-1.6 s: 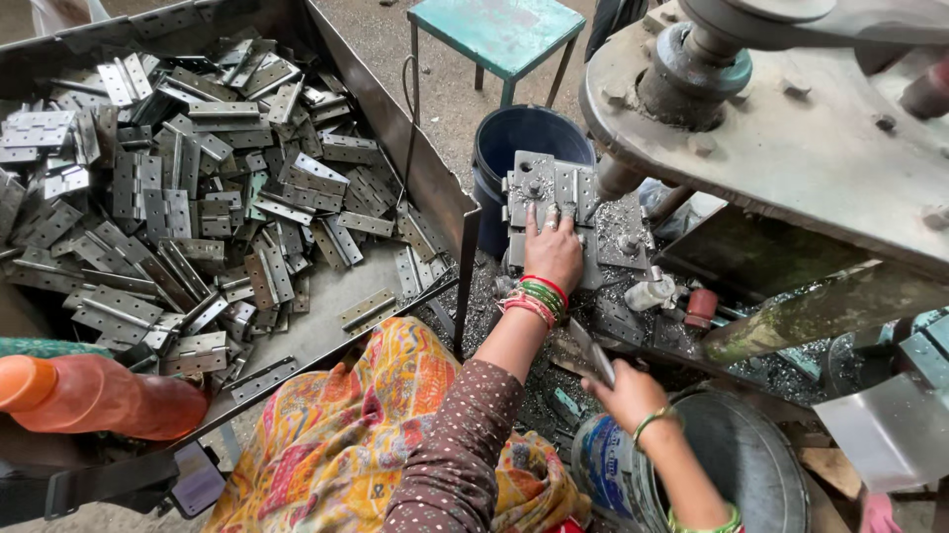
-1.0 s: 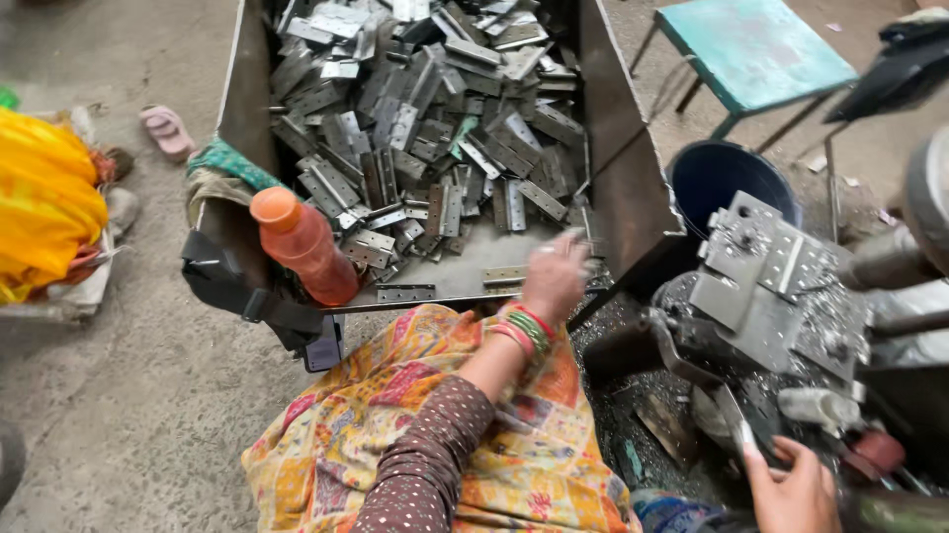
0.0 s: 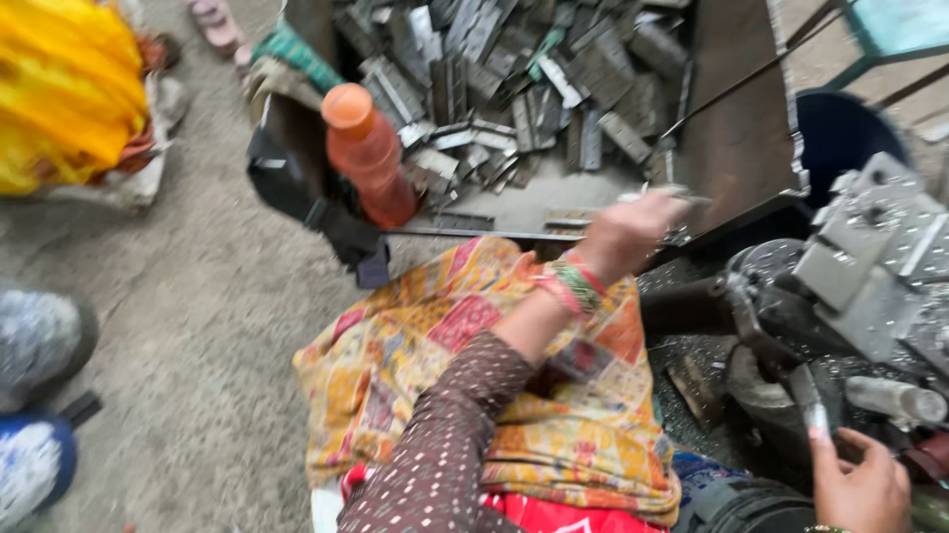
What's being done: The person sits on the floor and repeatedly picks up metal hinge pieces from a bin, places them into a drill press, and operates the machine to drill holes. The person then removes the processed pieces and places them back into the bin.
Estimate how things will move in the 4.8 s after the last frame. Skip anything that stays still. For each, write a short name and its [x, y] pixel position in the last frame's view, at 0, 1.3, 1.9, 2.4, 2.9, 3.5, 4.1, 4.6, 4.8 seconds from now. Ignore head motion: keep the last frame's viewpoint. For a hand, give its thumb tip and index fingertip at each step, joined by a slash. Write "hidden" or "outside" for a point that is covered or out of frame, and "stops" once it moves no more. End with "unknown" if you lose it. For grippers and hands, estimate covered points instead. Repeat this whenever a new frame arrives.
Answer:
drill press lever handle: [807, 400] [751, 407] [736, 403] [759, 401] [762, 399] [790, 407] [805, 416] stops
steel hinge: [919, 244] [894, 228] [909, 213] [921, 200] hidden hidden hidden hidden hidden
steel hinge with rusty leaf: [663, 200] [856, 282] [876, 266] [896, 252] [914, 242] [870, 312] [890, 308] [847, 284] [853, 305]
left hand: [660, 219]/[686, 197] [815, 314]/[817, 295] [835, 297]/[825, 291] [851, 288]/[840, 281] [871, 284]/[844, 279] [816, 349]/[810, 336] [856, 304]/[864, 294] [805, 296]/[801, 261] [810, 338]/[808, 300]
right hand: [817, 437]/[846, 451] [736, 422]/[769, 425] [710, 426]/[732, 443] [733, 420]/[759, 438] [736, 422]/[754, 445] [815, 414]/[853, 421] [861, 431]/[903, 443] [846, 427]/[890, 437] [844, 425]/[883, 435]

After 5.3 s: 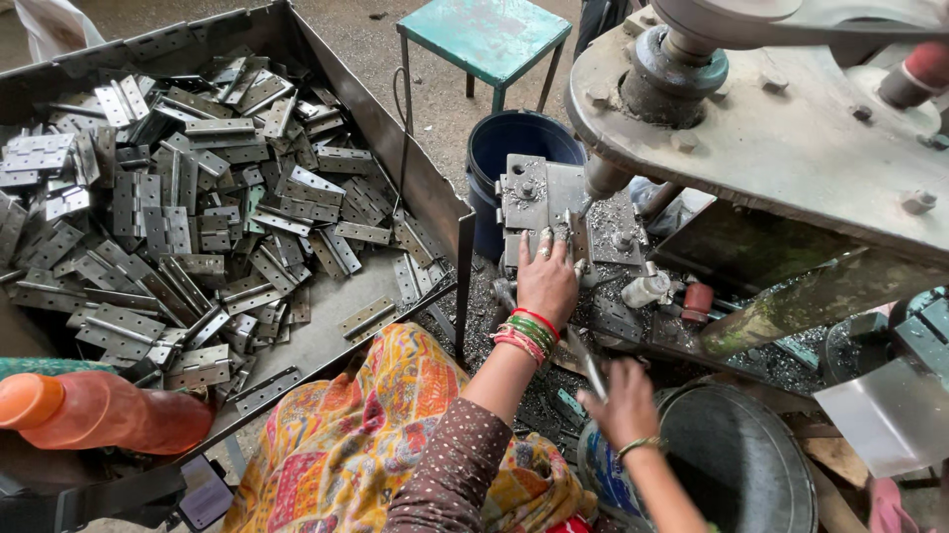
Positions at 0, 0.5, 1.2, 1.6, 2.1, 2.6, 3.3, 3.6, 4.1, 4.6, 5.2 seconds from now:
drill press lever handle: [584, 360] [595, 348] [586, 367] [594, 346] [603, 356] [636, 339] [627, 345] [596, 337] [593, 337] [583, 361] [582, 367]
steel hinge with rusty leaf: [571, 237] [573, 225] [570, 207] [569, 197] [567, 198] [567, 198] [567, 198] [567, 198] [565, 192] [565, 187] [565, 182]
steel hinge: [289, 253] [289, 253] [289, 253] [289, 253] [289, 253] [273, 263] [329, 273] [525, 264] [561, 245] [564, 237] [565, 232]
left hand: [576, 267]/[564, 252] [570, 254]/[566, 251] [574, 249]/[563, 243] [573, 245]/[567, 246] [534, 271]/[529, 251] [314, 277]/[294, 252] [339, 285]/[339, 268] [529, 310]/[534, 288] [564, 277]/[556, 267] [565, 270]/[559, 259] [566, 275]/[560, 267]
right hand: [579, 394]/[614, 362] [588, 379]/[616, 374] [583, 394]/[603, 396] [589, 378]/[618, 379] [604, 384]/[625, 391] [662, 341]/[682, 332] [647, 348]/[668, 336] [618, 346]/[634, 330] [601, 346]/[617, 331] [579, 392]/[607, 387] [575, 396]/[598, 395]

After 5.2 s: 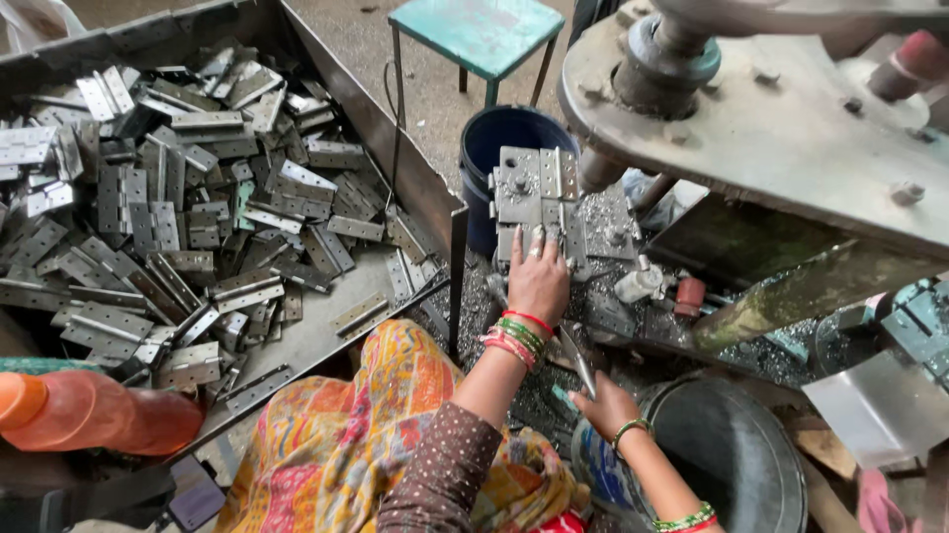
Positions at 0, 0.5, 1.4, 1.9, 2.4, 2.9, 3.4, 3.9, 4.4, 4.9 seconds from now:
drill press lever handle: [577, 360] [578, 363] [584, 353] [587, 344] [594, 351] [591, 347] [596, 352] [576, 364] stops
steel hinge: [559, 225] [557, 216] [559, 186] [567, 231] [573, 290] [536, 232] [560, 236] [560, 231] [561, 219] [561, 202]
left hand: [561, 267]/[554, 260] [562, 254]/[556, 250] [562, 227]/[556, 227] [563, 275]/[558, 275] [573, 292]/[565, 286] [561, 265]/[558, 256] [561, 268]/[557, 252] [570, 264]/[555, 259] [560, 263]/[554, 260] [563, 247]/[551, 236]
right hand: [571, 388]/[593, 387] [572, 395]/[594, 392] [580, 383]/[604, 382] [599, 343]/[620, 330] [621, 336]/[648, 323] [617, 338]/[641, 325] [611, 339]/[635, 327] [568, 399]/[594, 386] stops

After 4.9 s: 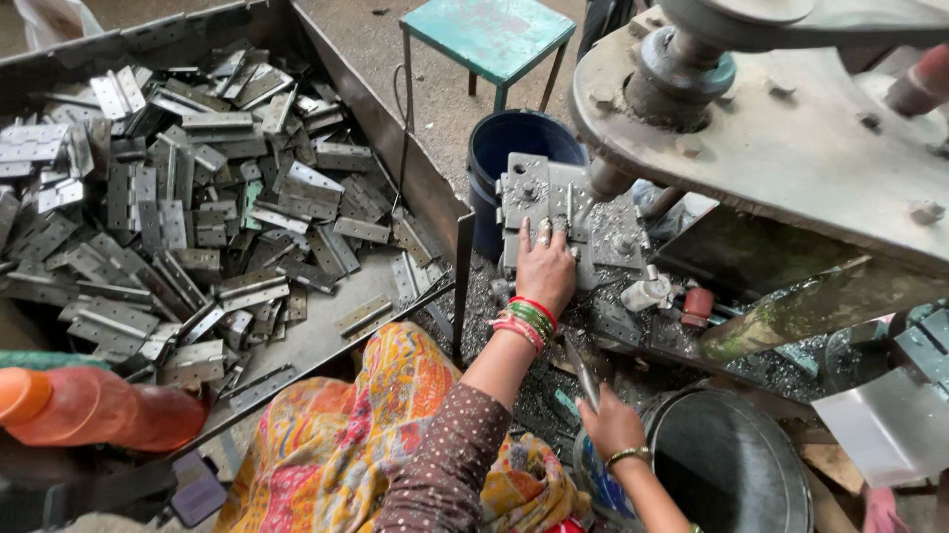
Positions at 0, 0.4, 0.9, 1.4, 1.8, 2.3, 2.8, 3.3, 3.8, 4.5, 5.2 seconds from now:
drill press lever handle: [581, 370] [585, 364] [614, 345] [635, 342] [621, 344] [593, 349] [587, 350] [594, 349] [590, 353] [592, 349] [580, 365]
steel hinge: [569, 209] [569, 194] [567, 197] [567, 197] [567, 197] [567, 197] [567, 197] [567, 191] [568, 185] [567, 174] hidden
steel hinge: [252, 289] [252, 289] [252, 289] [252, 293] [299, 297] [544, 251] [553, 263] [564, 241] [566, 235] [565, 220] [566, 206]
left hand: [570, 253]/[559, 242] [571, 237]/[564, 233] [440, 286]/[433, 266] [273, 290]/[270, 269] [321, 307]/[325, 294] [554, 270]/[555, 237] [558, 302]/[537, 270] [576, 277]/[560, 261] [576, 264]/[564, 249] [571, 254]/[561, 249] [566, 246]/[560, 245]
right hand: [574, 400]/[596, 397] [582, 393]/[606, 395] [619, 366]/[641, 357] [659, 369]/[674, 363] [638, 365]/[653, 357] [595, 365]/[611, 356] [582, 375]/[606, 365] [588, 371]/[614, 365] [583, 385]/[613, 377] [581, 380]/[615, 378] [579, 397]/[603, 390]

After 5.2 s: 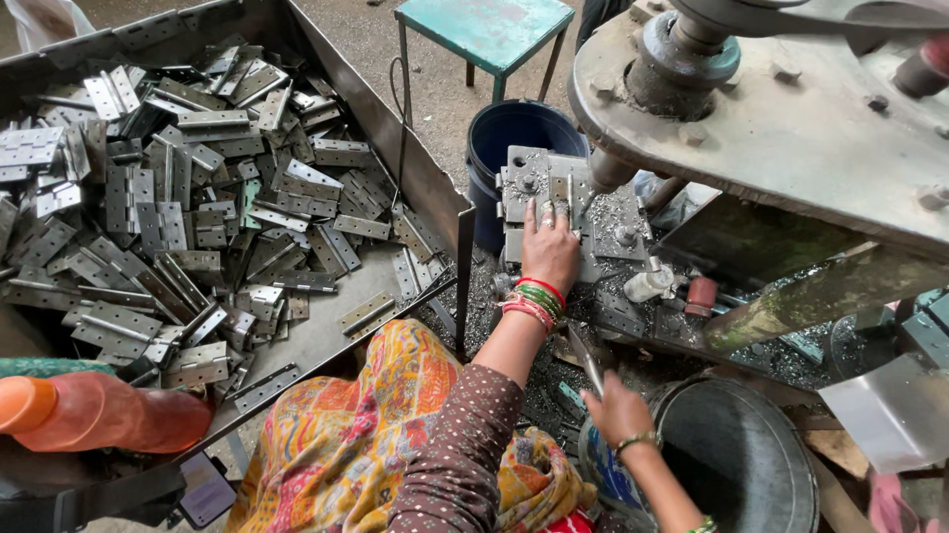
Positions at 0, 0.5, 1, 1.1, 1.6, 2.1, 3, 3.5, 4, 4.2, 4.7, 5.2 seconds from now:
drill press lever handle: [584, 357] [594, 344] [590, 333] [597, 339] [598, 345] [603, 348] [603, 351] [606, 351] [597, 349] [584, 362] [587, 355] [589, 346]
steel hinge: [568, 198] [568, 186] [569, 225] [573, 261] [558, 235] [568, 254] [574, 255] [574, 248] [571, 235] [571, 232] [572, 216] [571, 219]
left hand: [568, 238]/[562, 237] [568, 229]/[564, 229] [571, 273]/[564, 277] [572, 307]/[568, 288] [587, 267]/[586, 255] [578, 284]/[564, 255] [571, 296]/[548, 271] [579, 283]/[564, 261] [562, 272]/[558, 261] [562, 271]/[559, 264] [573, 257]/[563, 245] [572, 261]/[564, 246]
right hand: [584, 388]/[608, 382] [588, 376]/[618, 372] [602, 344]/[624, 327] [605, 342]/[629, 324] [619, 338]/[645, 322] [618, 339]/[642, 325] [622, 341]/[643, 329] [620, 340]/[641, 328] [604, 358]/[631, 344] [575, 391]/[609, 364] [580, 389]/[606, 381] [583, 382]/[610, 374]

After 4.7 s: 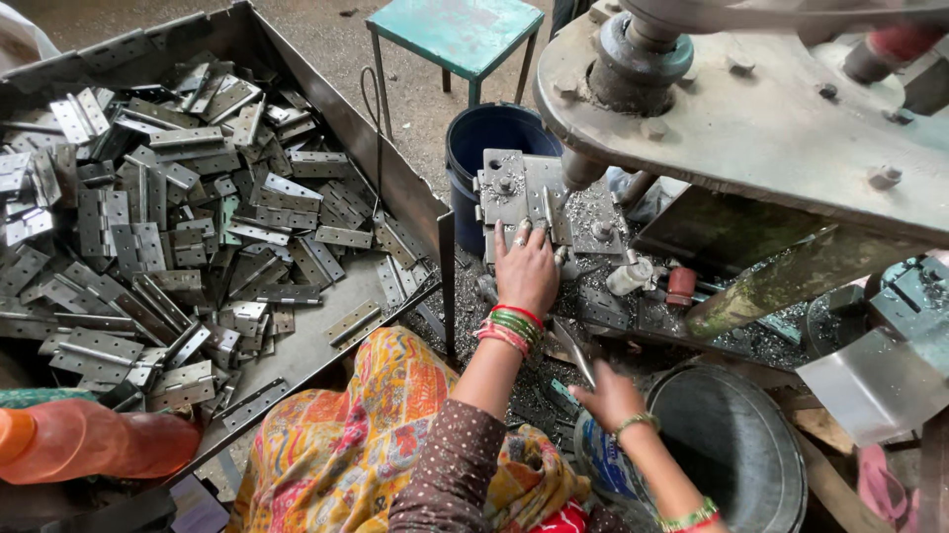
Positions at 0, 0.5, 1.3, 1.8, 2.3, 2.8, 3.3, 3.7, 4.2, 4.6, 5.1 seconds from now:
drill press lever handle: [574, 351] [576, 342] [573, 349] [572, 357] [575, 353] [571, 357] [589, 336] [609, 341] [627, 353] [588, 340] [577, 331]
steel hinge: [549, 215] [548, 217] [546, 202] [546, 204] [546, 189] stops
steel hinge: [316, 261] [316, 261] [316, 261] [316, 261] [316, 261] [316, 261] [316, 261] [316, 261] [330, 270] [390, 263] [523, 253]
left hand: [553, 255]/[544, 244] [553, 259]/[544, 245] [544, 237]/[540, 237] [539, 243]/[539, 244] [542, 225]/[542, 232] [550, 222]/[540, 223] [356, 325]/[322, 316] [349, 279]/[312, 265] [330, 266]/[291, 256] [405, 274]/[380, 243] [553, 285]/[524, 249]
right hand: [569, 385]/[595, 376] [571, 378]/[598, 368] [569, 388]/[595, 378] [564, 390]/[584, 375] [572, 383]/[594, 383] [572, 381]/[591, 379] [608, 340]/[621, 328] [632, 342]/[645, 338] [642, 352]/[656, 346] [609, 349]/[620, 342] [589, 343]/[600, 335]

